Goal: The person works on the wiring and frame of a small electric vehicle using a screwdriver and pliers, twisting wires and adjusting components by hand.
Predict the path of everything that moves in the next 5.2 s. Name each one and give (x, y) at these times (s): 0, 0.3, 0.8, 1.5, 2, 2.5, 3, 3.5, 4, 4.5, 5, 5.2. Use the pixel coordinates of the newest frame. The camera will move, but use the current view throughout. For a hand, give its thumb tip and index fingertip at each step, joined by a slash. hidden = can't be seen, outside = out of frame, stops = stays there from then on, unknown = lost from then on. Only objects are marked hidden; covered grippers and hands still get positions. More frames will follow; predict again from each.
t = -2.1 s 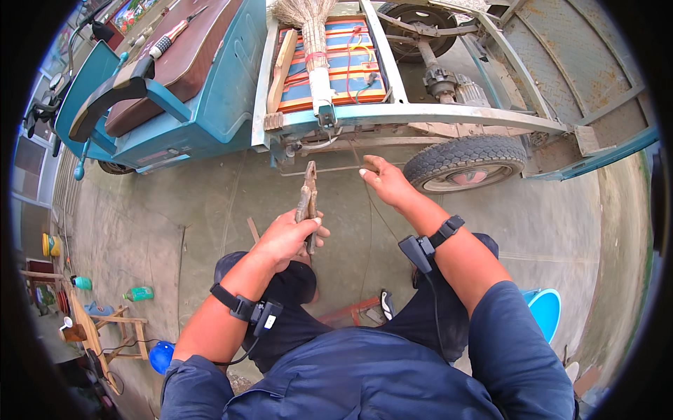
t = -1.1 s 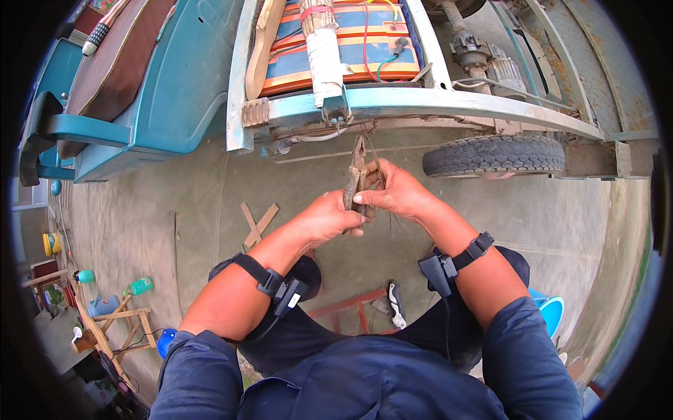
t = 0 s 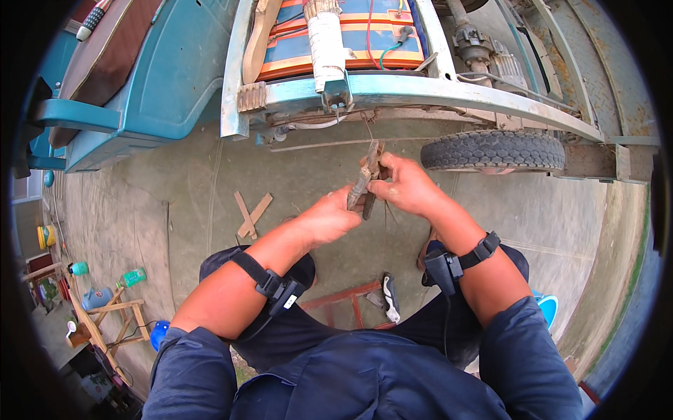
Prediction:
rusty pliers: (366, 176) (365, 176) (336, 169) (343, 149) (345, 148) (346, 148) (347, 150) (351, 149) stops
long thin rusty wire: (385, 203) (388, 199) (393, 198) (392, 195) (392, 198) (393, 198) (394, 199) (395, 193) stops
left hand: (357, 217)/(374, 195) (355, 213)/(370, 198) (324, 195)/(330, 181) (321, 169)/(340, 136) (326, 165)/(341, 141) (340, 161)/(341, 147) (347, 162)/(338, 151) (345, 160)/(340, 148) (331, 167)/(340, 145) (328, 163)/(330, 146) (332, 163)/(340, 136) (333, 164)/(345, 134)
right hand: (371, 185)/(366, 164) (374, 177)/(369, 165) (380, 161)/(380, 174) (381, 162)/(381, 176) (380, 163)/(383, 177) (379, 164)/(381, 178) (381, 163)/(381, 178) (379, 147)/(376, 150) stops

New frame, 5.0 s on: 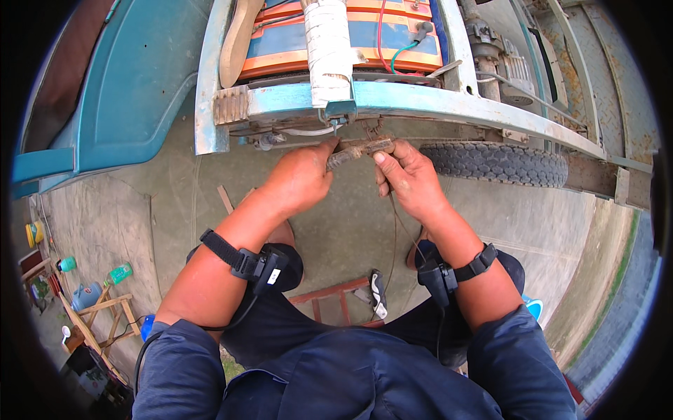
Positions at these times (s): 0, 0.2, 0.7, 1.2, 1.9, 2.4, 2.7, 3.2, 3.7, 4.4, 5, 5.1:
left hand: (323, 170)/(332, 137) (324, 170)/(338, 135) (325, 168)/(339, 133) (331, 170)/(341, 151) (346, 168)/(338, 162) (346, 175)/(340, 169) (342, 168)/(337, 156) (329, 178)/(340, 157) (347, 173)/(337, 156) (329, 165)/(330, 147) (320, 165)/(326, 141) (317, 165)/(317, 143)
right hand: (377, 155)/(374, 162) (377, 155)/(372, 160) (378, 157)/(370, 156) (380, 156)/(367, 160) (378, 156)/(367, 161) (381, 156)/(372, 160) (379, 153)/(369, 159) (379, 156)/(370, 165) (382, 165)/(372, 182) (377, 160)/(366, 177) stops

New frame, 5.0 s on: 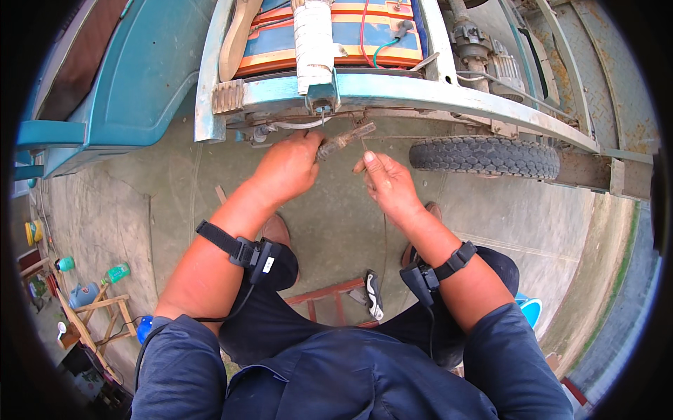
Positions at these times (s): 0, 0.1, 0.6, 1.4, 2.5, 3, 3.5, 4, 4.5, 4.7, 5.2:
rusty pliers: (336, 143) (336, 143) (338, 160) (348, 183) (330, 150) (324, 149) (325, 159) (330, 149) stops
long thin rusty wire: (383, 209) (382, 210) (385, 214) (382, 217) (387, 223) (389, 222) (383, 214) (389, 235) stops
left hand: (312, 160)/(318, 137) (309, 160)/(310, 140) (314, 172)/(327, 148) (344, 220)/(359, 193) (328, 177)/(323, 167) (327, 168)/(316, 167) (333, 175)/(328, 177) (329, 172)/(320, 162) (325, 171)/(313, 161) (328, 169)/(314, 159) (334, 171)/(317, 173)
right hand: (368, 153)/(357, 172) (367, 154)/(358, 173) (368, 154)/(357, 172) (366, 157)/(353, 168) (367, 159)/(350, 163) (365, 159)/(350, 165) (359, 149)/(350, 155) (370, 171)/(358, 178) stops

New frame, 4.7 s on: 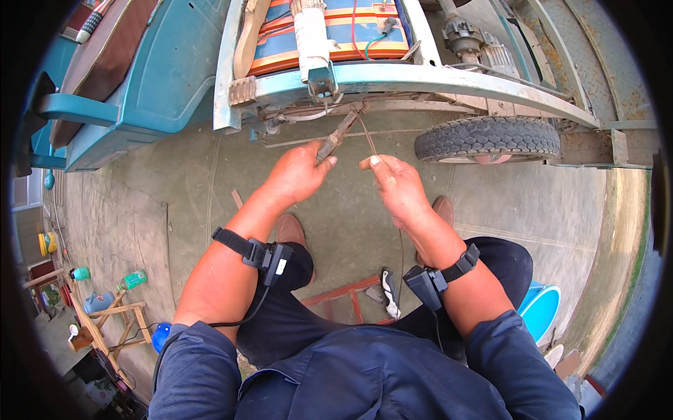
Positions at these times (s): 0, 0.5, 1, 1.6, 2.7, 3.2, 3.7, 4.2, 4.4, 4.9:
rusty pliers: (332, 142) (334, 142) (335, 153) (338, 140) (331, 158) (341, 165) (359, 169) (349, 161) stops
long thin rusty wire: (394, 213) (394, 213) (392, 192) (390, 214) (468, 187) (592, 254) (554, 234) stops
left hand: (334, 160)/(322, 152) (340, 160)/(325, 164) (347, 172)/(344, 172) (339, 164)/(333, 162) (334, 178)/(329, 174) (344, 187)/(337, 186) (365, 191)/(369, 172) (359, 182)/(361, 164) stops
right hand: (372, 159)/(362, 167) (372, 160)/(363, 168) (369, 145)/(364, 147) (375, 162)/(365, 167) (512, 191)/(513, 185) (628, 240)/(637, 240) (488, 146)/(490, 126) (399, 90)/(382, 88) (400, 90)/(385, 87) (415, 89)/(403, 87)

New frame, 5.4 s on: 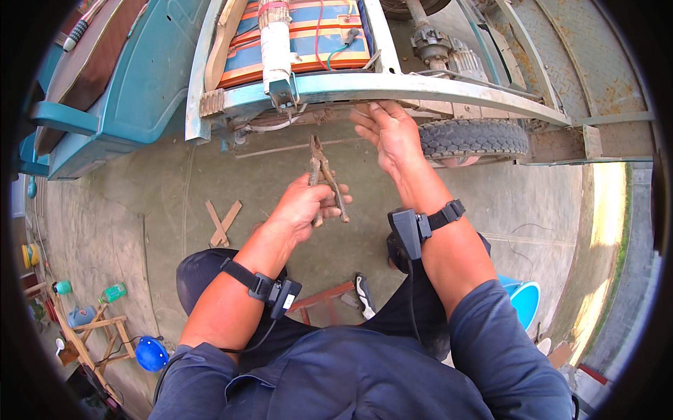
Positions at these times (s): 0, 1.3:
rusty pliers: (322, 171) (249, 183)
left hand: (329, 191)/(333, 173) (263, 178)/(264, 177)
right hand: (374, 103)/(365, 101) (418, 74)/(398, 83)

